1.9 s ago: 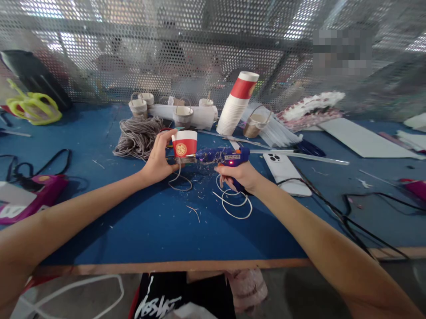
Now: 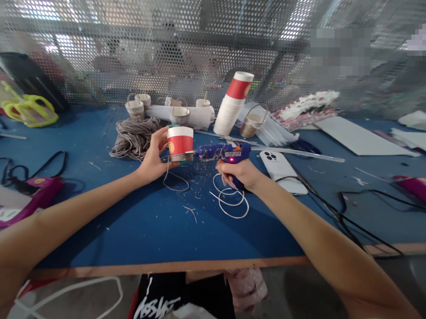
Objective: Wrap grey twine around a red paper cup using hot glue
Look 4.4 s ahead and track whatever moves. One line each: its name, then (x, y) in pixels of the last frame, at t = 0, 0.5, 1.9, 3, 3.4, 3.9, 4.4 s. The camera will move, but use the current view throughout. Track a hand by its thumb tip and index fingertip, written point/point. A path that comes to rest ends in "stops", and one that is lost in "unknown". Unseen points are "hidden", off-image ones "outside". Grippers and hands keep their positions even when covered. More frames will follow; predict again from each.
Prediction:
red and white paper cup: (180, 144) (178, 142) (175, 143) (177, 150) (178, 151) (183, 154) (184, 156)
strand of grey twine: (172, 180) (171, 180) (172, 180) (186, 173) (193, 163) (197, 167) (199, 166)
left hand: (181, 165)/(169, 130) (179, 164)/(165, 128) (179, 163)/(164, 127) (182, 161)/(173, 130) (182, 161)/(175, 133) (187, 167)/(181, 135) (187, 169)/(183, 135)
right hand: (215, 168)/(225, 174) (218, 167)/(227, 173) (218, 156)/(231, 151) (192, 169)/(202, 162) (203, 159)/(205, 162) (189, 171)/(211, 175) (190, 169)/(214, 171)

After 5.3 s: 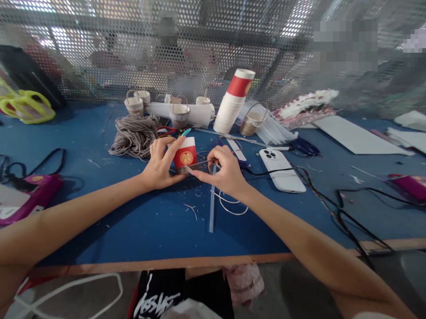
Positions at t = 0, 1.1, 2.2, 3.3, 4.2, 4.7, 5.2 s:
left hand: (189, 172)/(184, 135) (189, 175)/(183, 135) (188, 177)/(182, 133) (187, 178)/(179, 134) (187, 166)/(174, 130) (190, 168)/(179, 135) (190, 167)/(180, 136)
right hand: (189, 170)/(212, 166) (200, 166)/(214, 166) (202, 165)/(215, 166) (203, 166)/(215, 168) (218, 157)/(224, 146) (193, 166)/(206, 150) (194, 165)/(205, 150)

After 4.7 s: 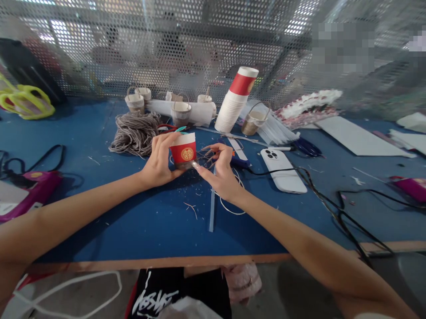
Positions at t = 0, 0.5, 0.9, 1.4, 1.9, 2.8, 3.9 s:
red and white paper cup: (184, 151) (184, 151) (184, 151) (185, 151) (188, 152) (192, 157) (190, 155)
strand of grey twine: (202, 158) (203, 158) (203, 158) (203, 159) (205, 164) (206, 170) (205, 172)
left hand: (191, 167)/(180, 133) (190, 166)/(181, 134) (190, 165)/(182, 134) (190, 165)/(183, 135) (189, 174)/(180, 136) (187, 179)/(186, 135) (192, 176)/(183, 136)
right hand: (194, 165)/(207, 149) (195, 164)/(206, 149) (194, 165)/(207, 149) (192, 165)/(205, 151) (193, 173)/(215, 139) (198, 179)/(199, 134) (191, 186)/(199, 134)

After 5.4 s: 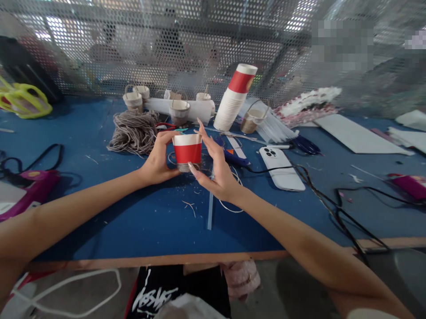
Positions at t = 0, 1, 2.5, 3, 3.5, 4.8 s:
blue hot glue gun: (230, 157) (230, 157) (224, 153) (268, 127) (230, 157) (222, 160)
strand of grey twine: (203, 168) (203, 166) (196, 171) stops
left hand: (189, 174)/(180, 134) (189, 171)/(180, 133) (187, 165)/(175, 128) (187, 162)/(175, 128) (183, 163)/(176, 129) (181, 160)/(179, 129)
right hand: (193, 173)/(199, 133) (198, 169)/(198, 134) (225, 160)/(224, 151) (246, 126)/(249, 128) (212, 167)/(219, 177) (208, 169)/(219, 174)

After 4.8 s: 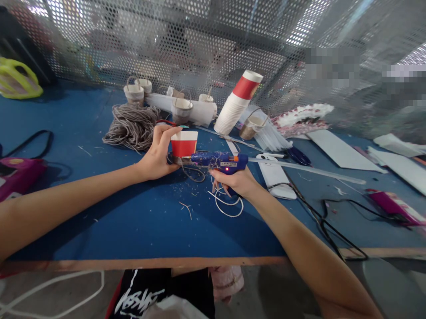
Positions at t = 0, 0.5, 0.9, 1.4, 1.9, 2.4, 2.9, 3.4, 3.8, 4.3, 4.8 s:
red and white paper cup: (184, 146) (185, 144) (186, 143) (186, 142) (186, 142) (184, 139) (182, 136) (181, 135) (181, 135) (182, 136) (183, 138)
blue hot glue gun: (223, 163) (226, 162) (229, 161) (232, 160) (234, 160) (236, 158) stops
strand of grey twine: (194, 174) (194, 173) (194, 171) (193, 171) (192, 170) (188, 168) (186, 166) (184, 166) (184, 166) (185, 168) (187, 171)
left hand: (180, 160)/(182, 128) (184, 162)/(180, 127) (184, 163)/(179, 126) (184, 161)/(179, 125) (182, 162)/(178, 124) (182, 161)/(176, 123) (181, 161)/(172, 122) (179, 162)/(171, 121) (179, 161)/(171, 120) (180, 160)/(172, 122) (181, 161)/(174, 124)
right hand: (208, 171)/(218, 177) (210, 169)/(222, 177) (211, 170)/(223, 178) (214, 169)/(226, 177) (218, 169)/(228, 174) (218, 169)/(231, 177) stops

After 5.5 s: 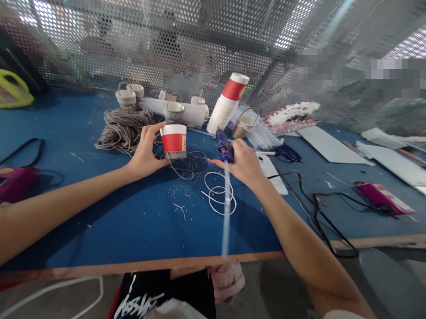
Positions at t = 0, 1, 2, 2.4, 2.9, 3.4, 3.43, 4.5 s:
red and white paper cup: (174, 141) (173, 148) (178, 155) stops
blue hot glue gun: (225, 149) (222, 161) stops
strand of grey twine: (182, 173) (186, 165) (195, 162) (195, 162) (196, 161) (198, 161) stops
left hand: (172, 160)/(165, 125) (179, 163)/(170, 126) (179, 168)/(180, 134) (179, 170)/(178, 133) (180, 171)/(179, 134) (181, 172)/(177, 133) (181, 172)/(177, 133) (180, 175)/(175, 133)
right hand: (209, 160)/(223, 154) (187, 168)/(203, 164) (190, 167)/(207, 155) (189, 169)/(205, 155) (192, 169)/(205, 154) (194, 168)/(206, 154) stops

